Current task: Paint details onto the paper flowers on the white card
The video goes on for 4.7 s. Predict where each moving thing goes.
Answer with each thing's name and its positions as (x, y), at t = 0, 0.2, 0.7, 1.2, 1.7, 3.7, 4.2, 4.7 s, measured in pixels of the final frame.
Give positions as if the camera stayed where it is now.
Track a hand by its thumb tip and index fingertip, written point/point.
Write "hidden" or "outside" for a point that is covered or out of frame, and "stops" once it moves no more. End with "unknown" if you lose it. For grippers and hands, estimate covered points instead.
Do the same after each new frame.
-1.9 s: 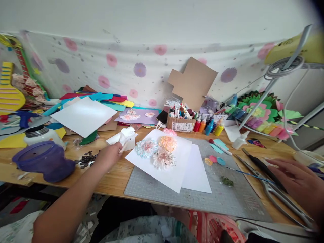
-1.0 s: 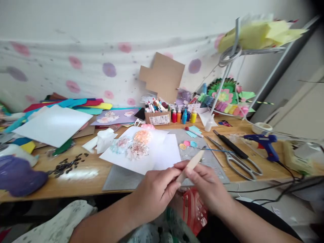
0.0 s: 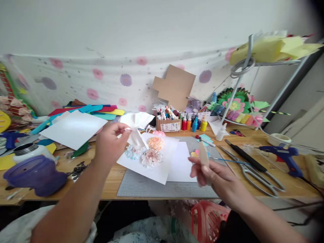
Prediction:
white tissue: (137, 128) (180, 143) (215, 157) (185, 146) (193, 162) hidden (117, 145) (117, 145)
flat wooden craft stick: (204, 159) (198, 157) (203, 162) (208, 167) hidden (254, 151) (298, 146) (256, 142)
left hand: (128, 130)/(127, 130) (175, 138)/(173, 139) (226, 158)/(219, 153) (199, 150)/(196, 144) (204, 155)/(198, 153) unknown
right hand: (201, 167)/(188, 160) (202, 169)/(188, 172) (216, 174)/(211, 190) (223, 184)/(207, 180) (206, 179)/(205, 188) (235, 162)/(233, 155) (264, 149)/(254, 149) (256, 132)/(236, 138)

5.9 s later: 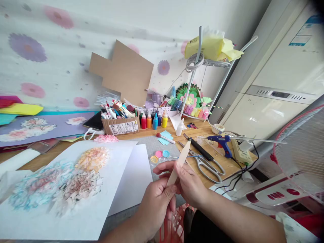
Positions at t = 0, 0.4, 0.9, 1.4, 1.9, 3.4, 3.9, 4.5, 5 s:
flat wooden craft stick: (179, 164) (184, 152) (178, 160) (203, 127) (191, 147) (193, 149) stops
yellow paint bottle: (165, 122) (165, 122) (165, 122) (165, 122) (165, 122) (172, 153) (174, 214) (167, 194) (161, 186)
translucent nozzle cap: (166, 114) (166, 114) (166, 114) (166, 114) (166, 114) (180, 136) (193, 199) (189, 187) (195, 169)
left hand: (180, 180)/(178, 196) (176, 178)/(181, 181) (179, 179)/(178, 189) (172, 203)/(157, 219) (160, 190)/(154, 216) (159, 189)/(157, 175) (192, 231)/(178, 223) (183, 202)/(173, 198) (173, 192)/(167, 187)
right hand: (175, 159)/(158, 169) (183, 144)/(170, 158) (176, 154)/(162, 170) (199, 134)/(197, 131) (196, 150)/(196, 147) (170, 140)/(176, 142) (182, 214)/(186, 206) (185, 200)/(181, 191) (193, 178)/(188, 167)

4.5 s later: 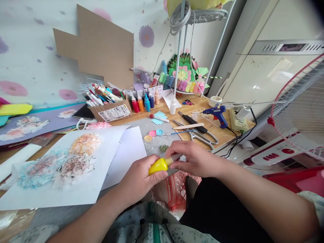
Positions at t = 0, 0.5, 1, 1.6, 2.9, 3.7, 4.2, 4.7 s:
flat wooden craft stick: (189, 126) (189, 126) (189, 126) (179, 127) (178, 119) (171, 136) (166, 138) (166, 139)
yellow paint bottle: (158, 167) (155, 160) (149, 156) (150, 152) (152, 149) stops
translucent nozzle cap: (175, 158) (183, 142) (184, 147) stops
left hand: (169, 171)/(163, 169) (162, 164)/(158, 161) (155, 157)/(150, 151) (156, 154)/(151, 150) (157, 150)/(151, 149) (156, 152)/(150, 153) stops
right hand: (170, 168)/(168, 162) (181, 150)/(177, 141) (186, 151)/(180, 151) (188, 132)/(185, 131) (193, 121)/(190, 122) (190, 131)/(187, 133) (186, 132)/(188, 136) (187, 132)/(190, 139)

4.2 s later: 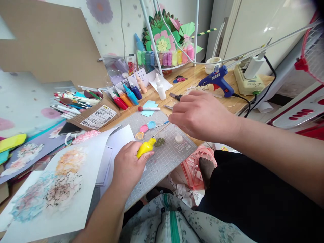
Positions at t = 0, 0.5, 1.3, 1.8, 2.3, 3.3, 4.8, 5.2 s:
yellow paint bottle: (146, 148) (146, 147) (147, 147) (146, 147) (146, 147) (145, 145) (137, 147) (137, 146)
left hand: (150, 149)/(143, 153) (151, 148)/(142, 153) (152, 149)/(142, 155) (151, 148)/(142, 153) (151, 148)/(142, 154) (150, 146)/(141, 152) (130, 149)/(132, 143) (130, 148)/(133, 144)
right hand: (174, 119)/(179, 123) (173, 120)/(181, 127) (171, 121)/(180, 129) (172, 120)/(181, 130) (172, 119)/(178, 128) (171, 123)/(179, 131) (179, 126)/(177, 126) (179, 126)/(177, 126)

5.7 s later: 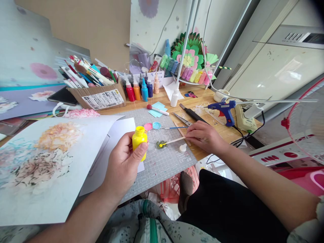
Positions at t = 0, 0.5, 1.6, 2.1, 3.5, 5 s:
yellow paint bottle: (140, 142) (141, 142) (161, 158) (161, 164) (177, 104) (177, 104)
translucent nozzle cap: (183, 148) (183, 148) (170, 155) (175, 161) (180, 94) (180, 94)
light blue paint bottle: (145, 91) (145, 91) (145, 91) (145, 91) (145, 91) (164, 183)
left hand: (144, 142)/(143, 138) (146, 144)/(144, 138) (166, 170)/(165, 158) (167, 177)/(167, 164) (154, 186)/(144, 203) (178, 201)/(170, 195)
right hand: (187, 138)/(185, 138) (197, 142)/(187, 135) (161, 161)/(178, 163) (162, 182)/(160, 161) (168, 83)/(172, 79) (183, 212)/(169, 185)

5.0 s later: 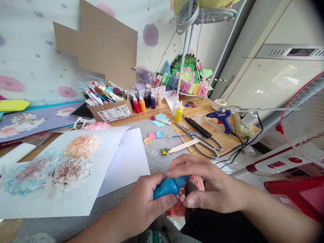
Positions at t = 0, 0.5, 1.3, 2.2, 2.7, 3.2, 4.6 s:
light blue paint bottle: (169, 188) (169, 182) (169, 188) (159, 165) (145, 107) stops
dark blue paint bottle: (153, 102) (153, 102) (153, 102) (153, 102) hidden hidden (165, 172)
left hand: (179, 197)/(174, 195) (175, 178)/(178, 187) (171, 181)/(181, 193) (158, 171)/(155, 157) (156, 177)/(161, 173) unknown
right hand: (183, 203)/(172, 182) (186, 179)/(180, 179) (188, 187)/(182, 181) (164, 160)/(164, 154) (141, 101)/(145, 98) unknown

